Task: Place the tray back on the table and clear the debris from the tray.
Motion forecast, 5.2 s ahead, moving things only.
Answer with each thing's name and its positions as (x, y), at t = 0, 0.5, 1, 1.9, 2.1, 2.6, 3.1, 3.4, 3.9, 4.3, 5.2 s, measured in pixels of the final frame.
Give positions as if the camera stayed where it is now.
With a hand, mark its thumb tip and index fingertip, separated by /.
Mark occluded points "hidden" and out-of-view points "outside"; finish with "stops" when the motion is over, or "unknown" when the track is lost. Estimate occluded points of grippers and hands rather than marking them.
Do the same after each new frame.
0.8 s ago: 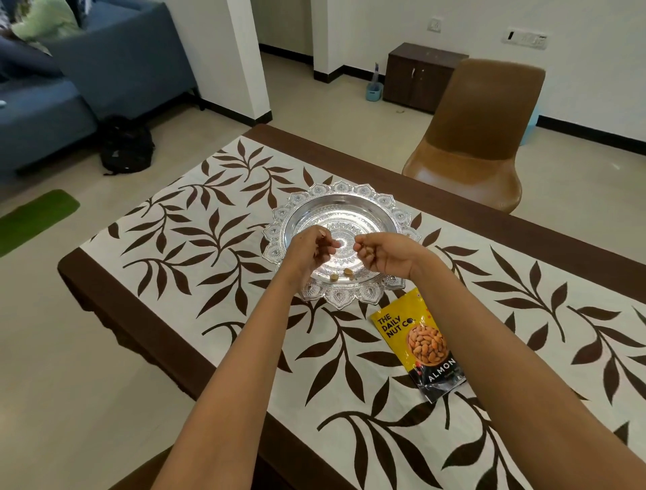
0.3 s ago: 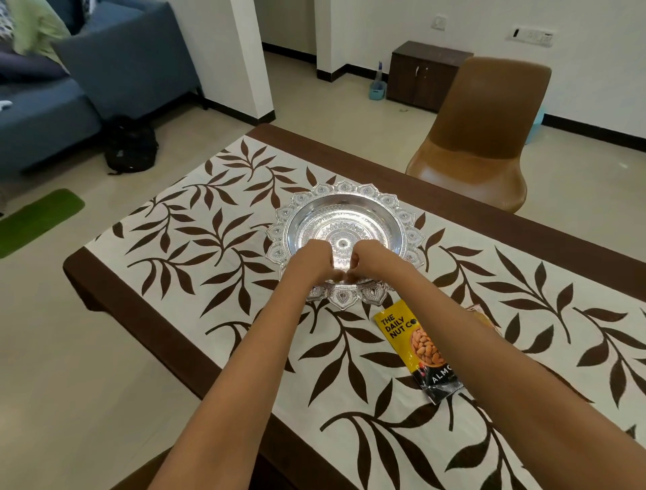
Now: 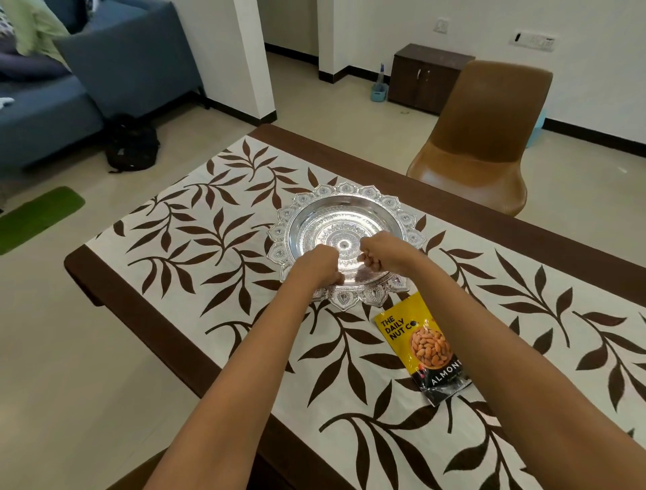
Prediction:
handful of nut debris: hidden hidden hidden (546, 381) outside outside outside outside outside outside hidden
left hand: (340, 271)/(329, 271) (313, 238)/(318, 238) (314, 245)/(320, 246) (594, 392)/(614, 406) outside outside outside outside outside outside (570, 374)/(585, 390)
right hand: (363, 247)/(362, 253) (351, 280)/(362, 268) (354, 252)/(360, 255) (630, 416)/outside outside outside outside outside outside outside outside/(618, 403)

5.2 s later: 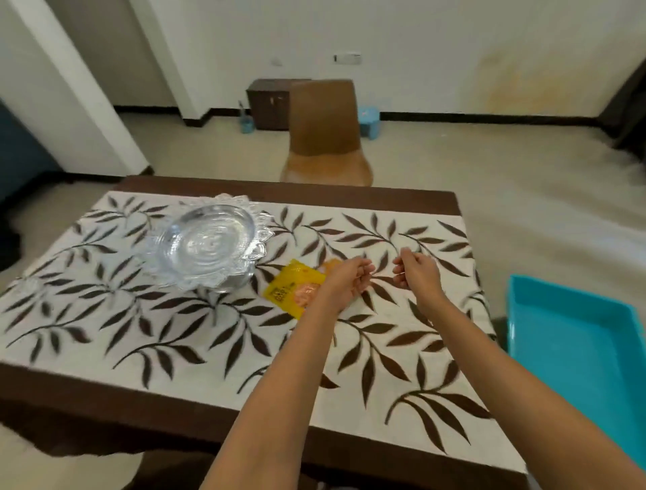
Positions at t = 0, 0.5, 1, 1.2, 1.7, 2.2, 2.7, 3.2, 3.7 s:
yellow and black almond packet: (297, 289) (297, 289) (305, 294) (304, 301) (301, 179) (193, 222) (192, 233) (184, 233) (184, 233)
small orange snack packet: (332, 267) (332, 267) (332, 267) (332, 267) (332, 267) (332, 273) (332, 280) (327, 272) (248, 209)
left hand: (361, 259)/(369, 263) (229, 251)/(235, 252) (282, 285)/(285, 289) (294, 305)/(298, 307) (269, 206)/(281, 216) (168, 251)/(166, 253) (166, 247)/(154, 241) (300, 264)/(296, 269) (226, 212)/(237, 215)
right hand: (399, 248)/(388, 264) (282, 243)/(281, 255) (311, 287)/(321, 275) (318, 286)/(319, 284) (316, 185)/(316, 182) (225, 230)/(235, 219) (318, 249)/(332, 240) (320, 264)/(341, 262) (257, 199)/(269, 191)

